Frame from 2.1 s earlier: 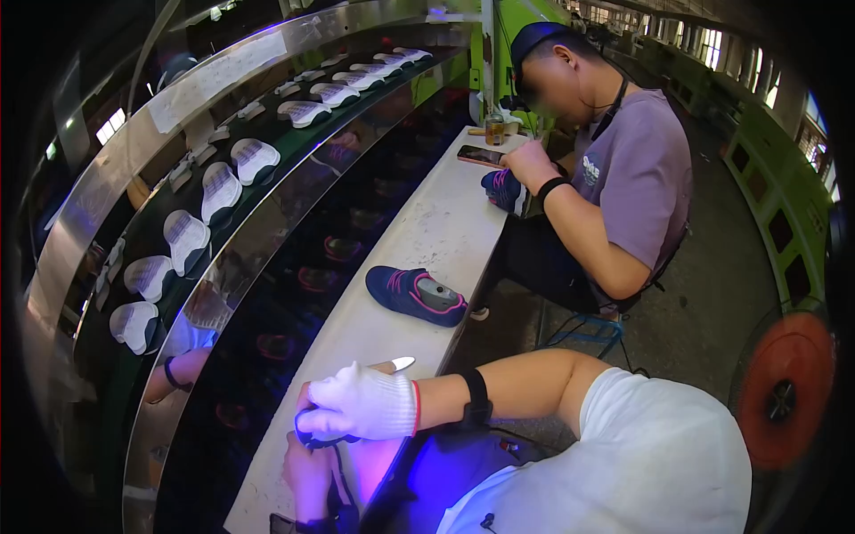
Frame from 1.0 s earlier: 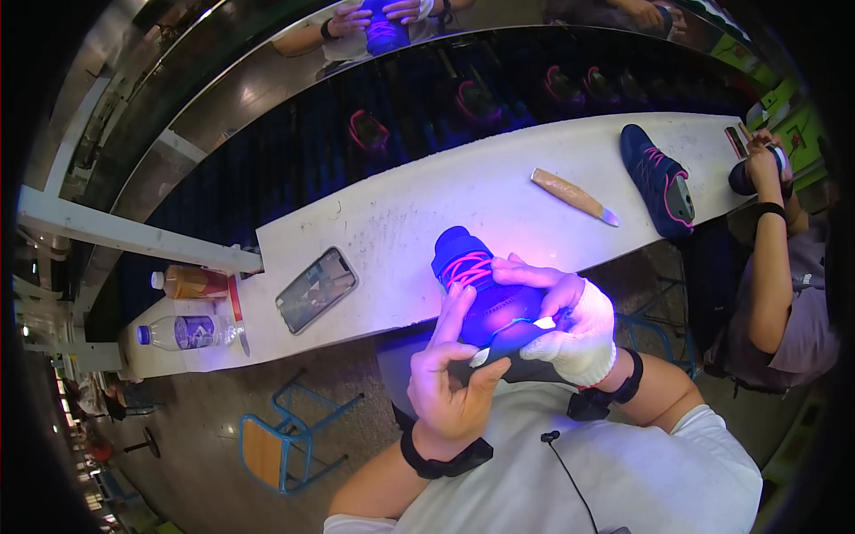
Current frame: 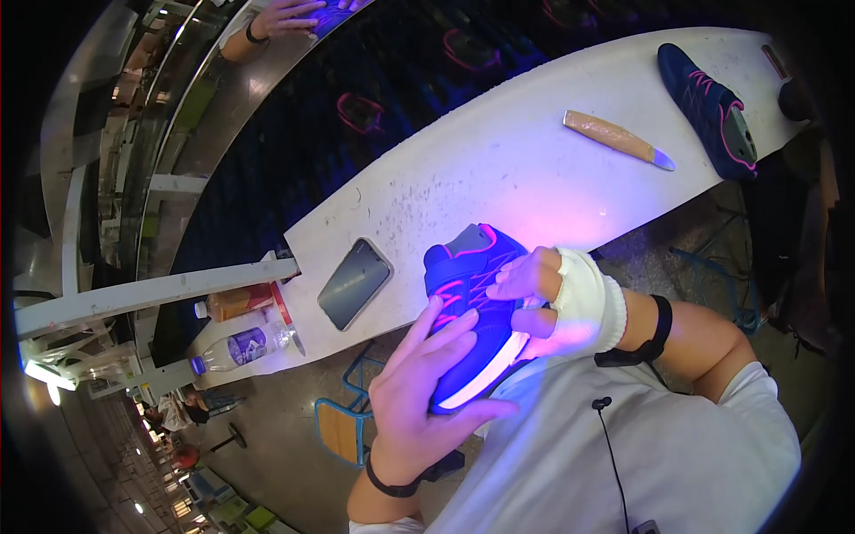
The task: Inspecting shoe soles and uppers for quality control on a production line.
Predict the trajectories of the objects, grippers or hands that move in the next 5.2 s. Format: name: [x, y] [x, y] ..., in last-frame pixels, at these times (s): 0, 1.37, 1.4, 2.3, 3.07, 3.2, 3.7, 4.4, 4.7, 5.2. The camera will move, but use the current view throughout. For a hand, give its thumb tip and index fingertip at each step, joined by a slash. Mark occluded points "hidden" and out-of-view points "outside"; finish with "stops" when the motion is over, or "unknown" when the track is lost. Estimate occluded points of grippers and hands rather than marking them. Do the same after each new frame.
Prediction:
navy shoe upper with pink laces: [474, 300] [556, 238] [554, 237] [581, 231] [565, 214] [487, 249] [459, 262] [510, 194] [541, 238] [488, 302]
white and navy shoe sole: [488, 371] [617, 289] [612, 294] [629, 279] [581, 251] [556, 239] [515, 235] [588, 225] [615, 301] [516, 350]
left hand: [507, 402]/[461, 344] [564, 324]/[570, 266] [566, 324]/[563, 270] [600, 295]/[577, 275] [549, 279]/[530, 218] [518, 303]/[479, 220] [511, 301]/[440, 226] [547, 235]/[459, 191] [590, 303]/[555, 265] [522, 380]/[444, 334]
right hand: [518, 351]/[519, 316] [602, 366]/[600, 256] [603, 365]/[602, 259] [655, 290]/[659, 238] [623, 230]/[621, 191] [590, 184]/[583, 182] [510, 173]/[491, 187] [508, 140]/[488, 149] [613, 337]/[561, 269] [552, 289]/[525, 234]

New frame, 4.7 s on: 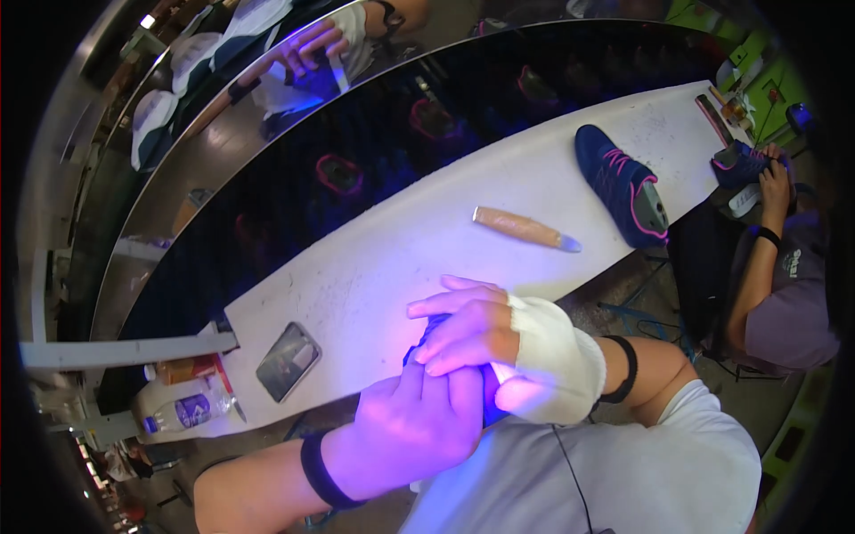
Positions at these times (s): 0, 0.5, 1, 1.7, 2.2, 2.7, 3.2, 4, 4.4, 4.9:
navy shoe upper with pink laces: [434, 340] [400, 385] hidden hidden hidden hidden hidden hidden hidden hidden
white and navy shoe sole: [500, 387] [428, 424] hidden hidden hidden hidden hidden hidden hidden hidden
navy shoe upper with pink laces: hidden hidden [210, 276] [222, 241] [286, 273] [405, 264] [408, 337] [410, 400] [401, 404] [380, 399]
white and navy shoe sole: hidden hidden [141, 149] [132, 169] [126, 185] [494, 326] [499, 327] [452, 444] [451, 447] [398, 454]
left hand: [487, 385]/[448, 360] [438, 447]/[362, 414] [433, 434]/[382, 404] [244, 232]/[228, 229] [267, 273]/[289, 261] [413, 293]/[389, 271] [438, 357]/[402, 324] [452, 458]/[414, 447] [430, 471]/[405, 433] [425, 469]/[379, 434]
right hand: [490, 420]/[446, 369] [459, 370]/[430, 327] unknown

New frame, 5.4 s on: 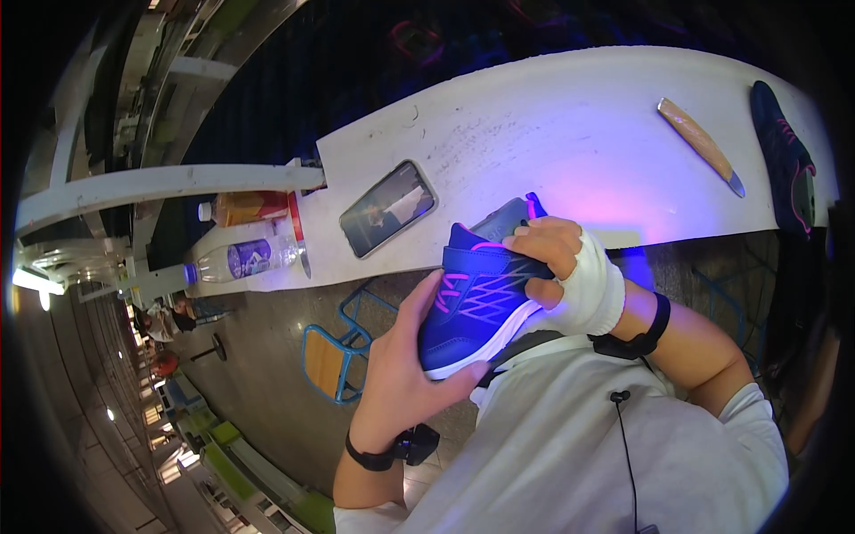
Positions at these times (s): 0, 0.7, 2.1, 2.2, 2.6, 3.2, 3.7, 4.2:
navy shoe upper with pink laces: [478, 294] [601, 230] [658, 216] [657, 214] [559, 202] [520, 204] [554, 147] [663, 200]
white and navy shoe sole: [492, 343] [641, 308] [689, 260] [683, 258] [642, 216] [611, 151] [620, 207] [711, 296]
left hand: [491, 365]/[436, 280] [589, 320]/[587, 249] [635, 274]/[640, 239] [638, 271]/[642, 235] [590, 266]/[573, 148] [564, 252]/[514, 167] [601, 198]/[511, 149] [651, 285]/[654, 236]
right hand: [521, 309]/[535, 278] [621, 371]/[660, 258] [699, 279]/[704, 225] [688, 281]/[700, 224] [703, 172]/[666, 169] [636, 57]/[591, 78] [568, 79]/[542, 89] [727, 316]/[693, 214]

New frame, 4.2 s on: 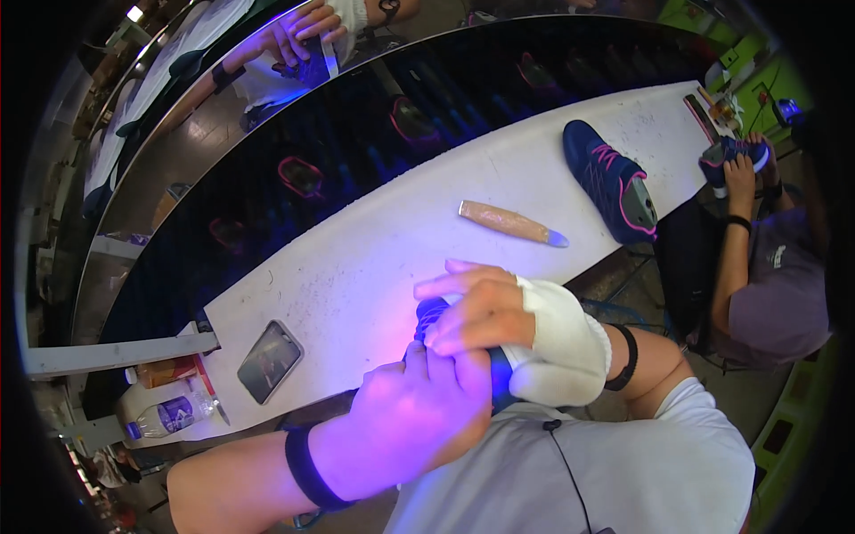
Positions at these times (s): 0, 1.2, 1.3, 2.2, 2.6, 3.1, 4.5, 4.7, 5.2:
navy shoe upper with pink laces: hidden [177, 283] [177, 283] [177, 283] [177, 283] [199, 238] [384, 312] [379, 363] [358, 427]
white and navy shoe sole: hidden [47, 230] [47, 230] [54, 236] [137, 127] hidden [498, 333] [483, 347] [423, 437]
left hand: [466, 376]/[443, 347] [358, 434]/[276, 422] [352, 431]/[277, 415] [321, 453]/[294, 444] [275, 450]/[257, 441] [217, 232]/[204, 230] [413, 308]/[375, 279] [424, 355]/[379, 314] [417, 455]/[388, 443]

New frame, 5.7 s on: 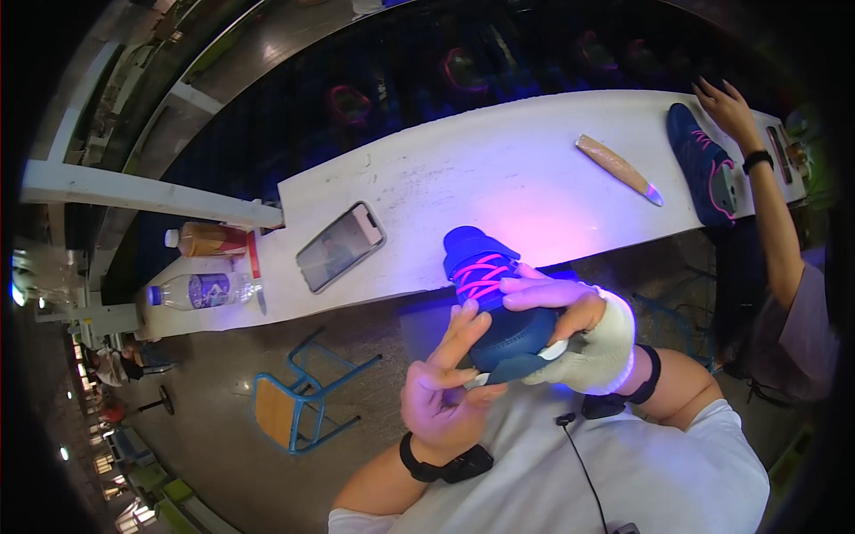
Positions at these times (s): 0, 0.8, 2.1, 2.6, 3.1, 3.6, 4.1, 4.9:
navy shoe upper with pink laces: [492, 296] [452, 295] [487, 260] [506, 276] [541, 255] [573, 229] [482, 245] [450, 206]
white and navy shoe sole: [518, 366] [447, 372] [524, 319] [546, 337] [584, 310] [588, 272] [555, 220] [512, 242]
left hand: [512, 391]/[466, 376] [474, 398]/[434, 336] [501, 344]/[484, 278] [542, 333]/[512, 318] [566, 316]/[541, 294] [557, 292]/[553, 254] [534, 285]/[478, 170] [498, 248]/[429, 215]
right hand: [526, 380]/[551, 345] [479, 351]/[478, 322] [531, 354]/[550, 258] [533, 378]/[539, 301] [594, 332]/[614, 279] [620, 279]/[625, 257] [576, 265]/[517, 158] [441, 159]/[439, 170]

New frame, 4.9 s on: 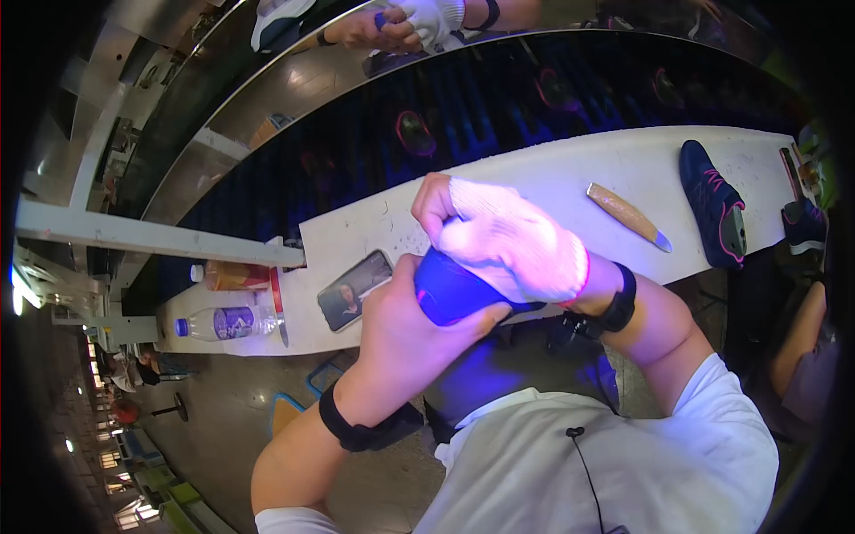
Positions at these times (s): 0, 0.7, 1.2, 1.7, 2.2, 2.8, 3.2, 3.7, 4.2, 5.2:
navy shoe upper with pink laces: [454, 290] [555, 310] [468, 342] hidden hidden hidden hidden hidden hidden hidden
white and navy shoe sole: [514, 310] [592, 391] [501, 364] hidden hidden hidden hidden hidden hidden hidden
navy shoe upper with pink laces: hidden hidden hidden [270, 195] [292, 180] [418, 226] [484, 264] [496, 311] [530, 360] [526, 322]
white and navy shoe sole: hidden hidden hidden [249, 32] [243, 48] [285, 6] [376, 29] [623, 281] [543, 367] [483, 385]
left hand: [503, 311]/[440, 275] [543, 371]/[545, 341] [466, 387]/[438, 355] [392, 335]/[331, 288] [317, 174]/[295, 172] [415, 225]/[441, 223] [481, 259]/[467, 232] [526, 308]/[508, 278] [531, 395]/[503, 369] [435, 391]/[445, 364]
right hand: [448, 240]/[447, 244] [588, 406]/[566, 347] [515, 361]/[500, 296] unknown

